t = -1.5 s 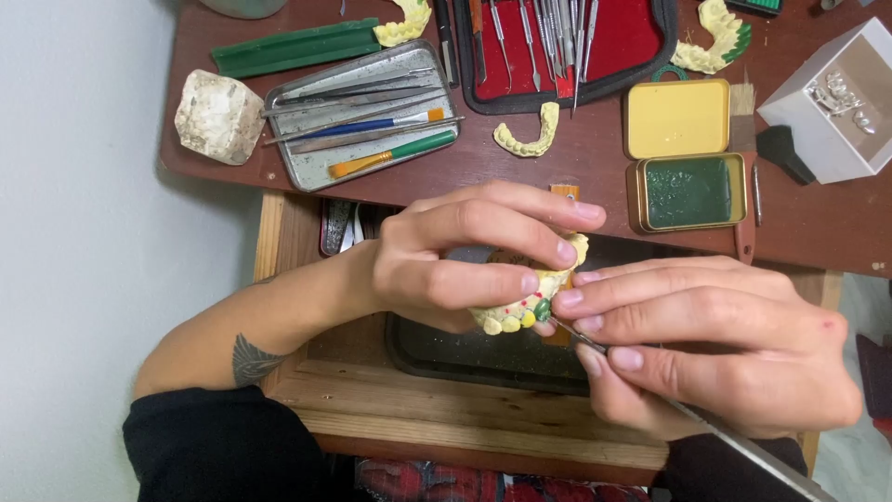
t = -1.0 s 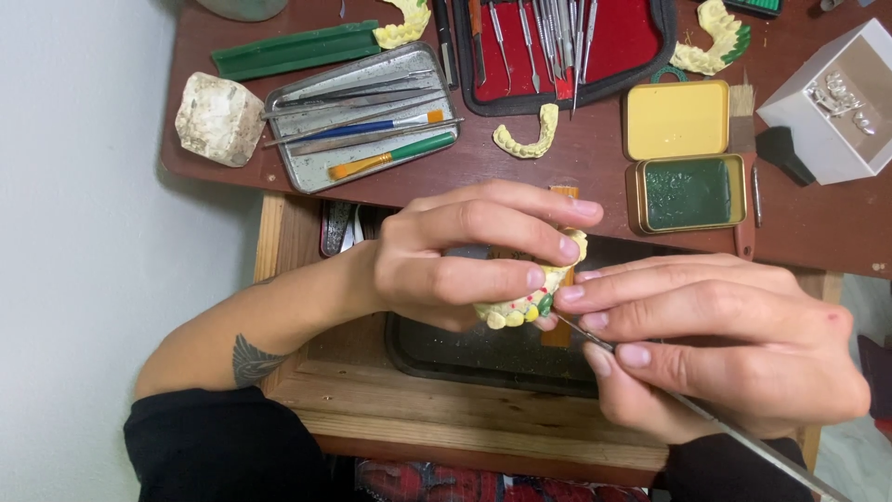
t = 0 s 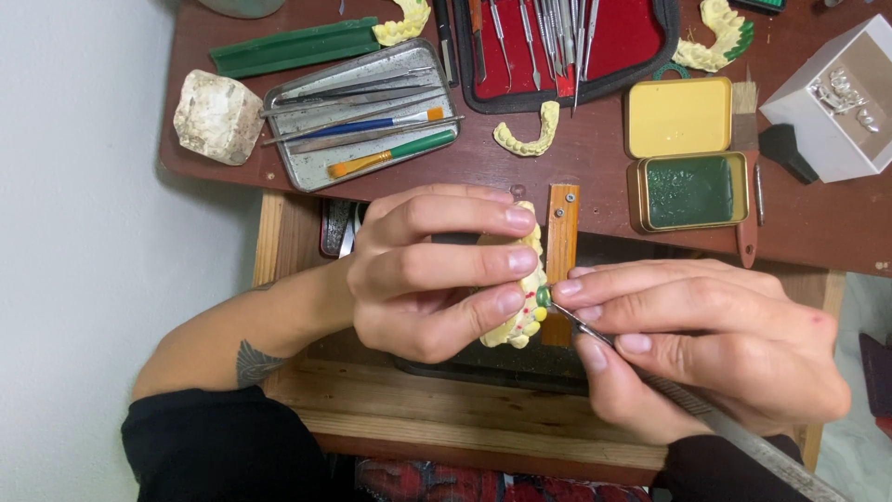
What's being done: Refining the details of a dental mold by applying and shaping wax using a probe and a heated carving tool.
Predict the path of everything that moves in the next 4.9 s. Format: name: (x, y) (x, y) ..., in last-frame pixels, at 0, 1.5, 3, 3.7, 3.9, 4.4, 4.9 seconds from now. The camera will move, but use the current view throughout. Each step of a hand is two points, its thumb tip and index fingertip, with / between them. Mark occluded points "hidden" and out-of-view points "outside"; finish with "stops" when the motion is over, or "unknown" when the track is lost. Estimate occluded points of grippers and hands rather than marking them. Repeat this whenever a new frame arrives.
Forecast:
yellow dental mold with red dots and a green wax tooth: (525, 283) (521, 286) (525, 290) (525, 289) (526, 286) (526, 293) (525, 312)
flat-handled metal scalpel: (700, 407) (667, 420) (664, 413) (662, 414) (661, 412) (671, 404) (709, 394)
left hand: (517, 280)/(515, 285) (502, 293)/(510, 291) (510, 282)/(510, 292) (512, 287)/(508, 291) (514, 283)/(508, 291) (521, 276)/(516, 286) (536, 313)/(550, 286)
right hand: (572, 337)/(631, 351) (553, 365)/(593, 354) (565, 350)/(599, 354) (561, 349)/(594, 356) (559, 345)/(594, 356) (566, 343)/(602, 350) (580, 353)/(624, 364)

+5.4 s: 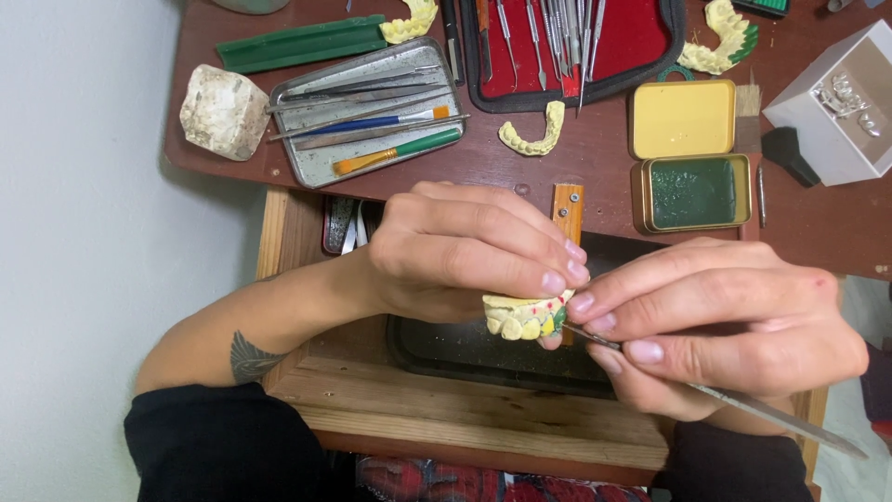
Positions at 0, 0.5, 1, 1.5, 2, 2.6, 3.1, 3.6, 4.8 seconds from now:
yellow dental mold with red dots and a green wax tooth: (534, 310) (532, 311) (531, 312) (531, 309) (542, 269) (539, 273) (538, 269) (538, 273) (538, 280)
flat-handled metal scalpel: (715, 393) (716, 395) (716, 394) (717, 388) (700, 403) (673, 410) (671, 406) (668, 408) (686, 401)
left hand: (546, 305)/(563, 283) (542, 293)/(560, 286) (537, 295)/(561, 288) (538, 290)/(560, 283) (532, 272)/(532, 267) (532, 278)/(530, 278) (530, 275)/(527, 276) stops
right hand: (582, 344)/(630, 359) (578, 344)/(626, 359) (583, 349)/(633, 361) (576, 338)/(624, 353) (596, 339)/(641, 351) (569, 342)/(609, 343) (569, 333)/(604, 340) (568, 343)/(605, 345) (580, 333)/(616, 345)

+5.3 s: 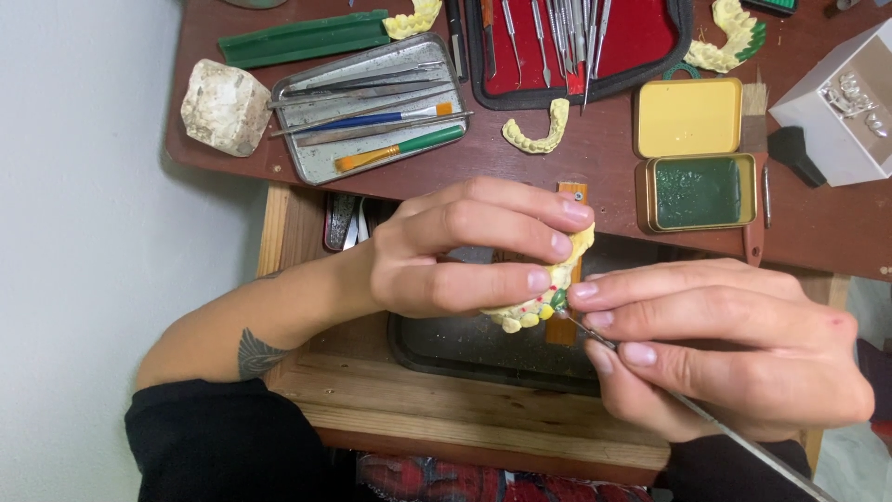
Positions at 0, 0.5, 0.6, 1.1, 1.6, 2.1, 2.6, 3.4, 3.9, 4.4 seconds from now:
yellow dental mold with red dots and a green wax tooth: (549, 282) (552, 275) (553, 275) (552, 276) (568, 265) (565, 272) (566, 260) (576, 235) (571, 242) (567, 250)
flat-handled metal scalpel: (701, 413) (684, 418) (680, 419) (685, 419) (689, 416) (741, 375) (721, 317) (727, 316) (727, 314) (744, 296)
left hand: (532, 284)/(544, 282) (542, 273)/(549, 275) (540, 275)/(550, 277) (540, 273)/(546, 274) (547, 276)/(554, 258) (545, 293)/(547, 265) (541, 288)/(552, 244) (577, 272)/(555, 267) (554, 258)/(535, 266) (579, 286)/(570, 222)
right hand: (587, 338)/(621, 353) (584, 345)/(617, 349) (583, 347)/(616, 350) (580, 339)/(615, 357) (588, 359)/(620, 361) (677, 324)/(709, 321) (591, 271)/(644, 254) (610, 254)/(665, 274) (599, 263)/(655, 271) (587, 274)/(645, 250)

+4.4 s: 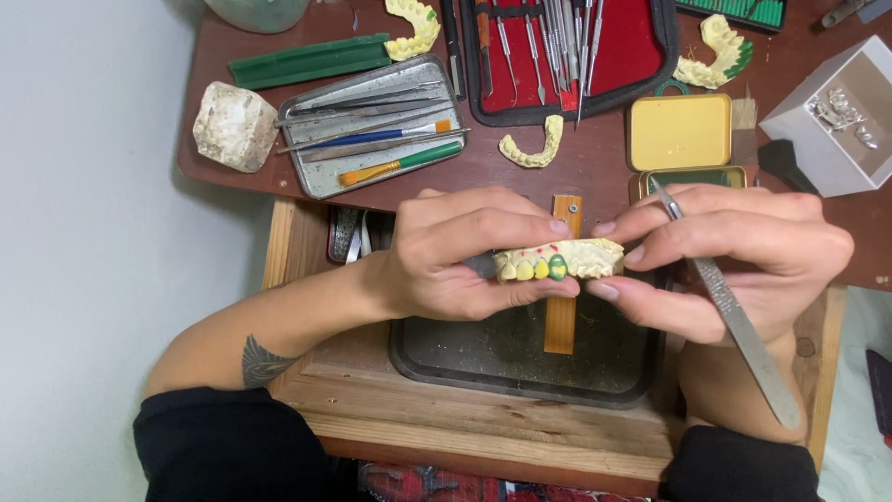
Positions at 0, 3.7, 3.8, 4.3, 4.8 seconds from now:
yellow dental mold with red dots and a green wax tooth: (559, 259) (571, 209) (581, 215) (628, 235) (624, 238)
flat-handled metal scalpel: (726, 303) (706, 146) stops
green and blue soldering iron: hidden outside (846, 206) (820, 212) (811, 221)
left hand: (570, 294)/(560, 233) (567, 235)/(571, 193) (579, 241)/(585, 199) (625, 261)/(636, 230) (619, 262)/(629, 231)
right hand: (578, 282)/(633, 260) outside (866, 230)/(876, 197) (815, 210)/(819, 205) (797, 217)/(815, 208)

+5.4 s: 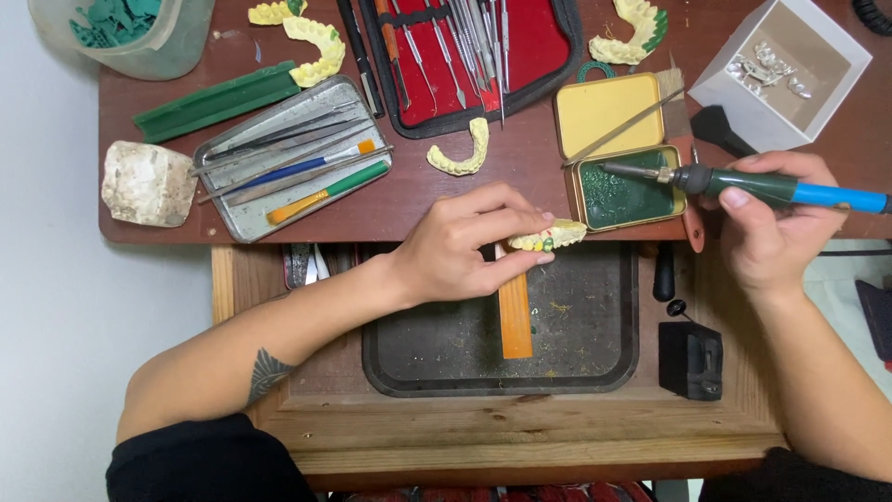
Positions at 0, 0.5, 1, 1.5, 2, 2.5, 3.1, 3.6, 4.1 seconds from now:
yellow dental mold with red dots and a green wax tooth: (548, 236) (539, 232) (538, 233) (538, 232) (531, 229) stops
green and blue soldering iron: (743, 184) (740, 185) (742, 185) (742, 183) (714, 239) (693, 246) stops
left hand: (547, 261)/(551, 225) (536, 257)/(541, 226) (536, 254)/(542, 224) (534, 255)/(538, 226) (531, 250)/(535, 218) stops
right hand: (727, 185)/(749, 169) (726, 185)/(748, 169) (727, 185)/(749, 170) (727, 183)/(748, 169) (702, 255)/(718, 220) (674, 265)/(689, 228) stops

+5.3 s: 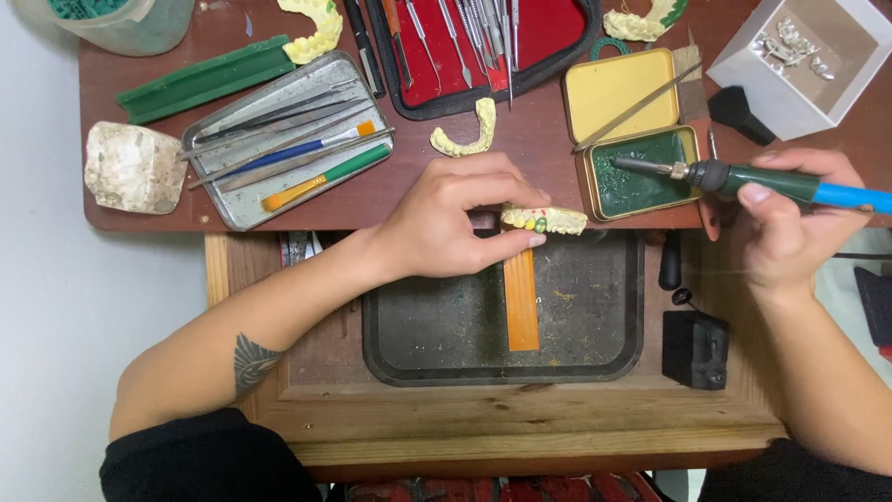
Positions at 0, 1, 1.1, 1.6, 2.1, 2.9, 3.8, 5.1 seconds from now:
green and blue soldering iron: (755, 181) (766, 186) (774, 191) (711, 238) (709, 239) (709, 239) (712, 239) (776, 199)
right hand: (748, 187)/(769, 167) (762, 189)/(777, 171) (766, 197)/(788, 177) (690, 261)/(709, 221) (689, 259)/(709, 220) (687, 261)/(708, 222) (690, 260)/(712, 221) (763, 213)/(787, 182)

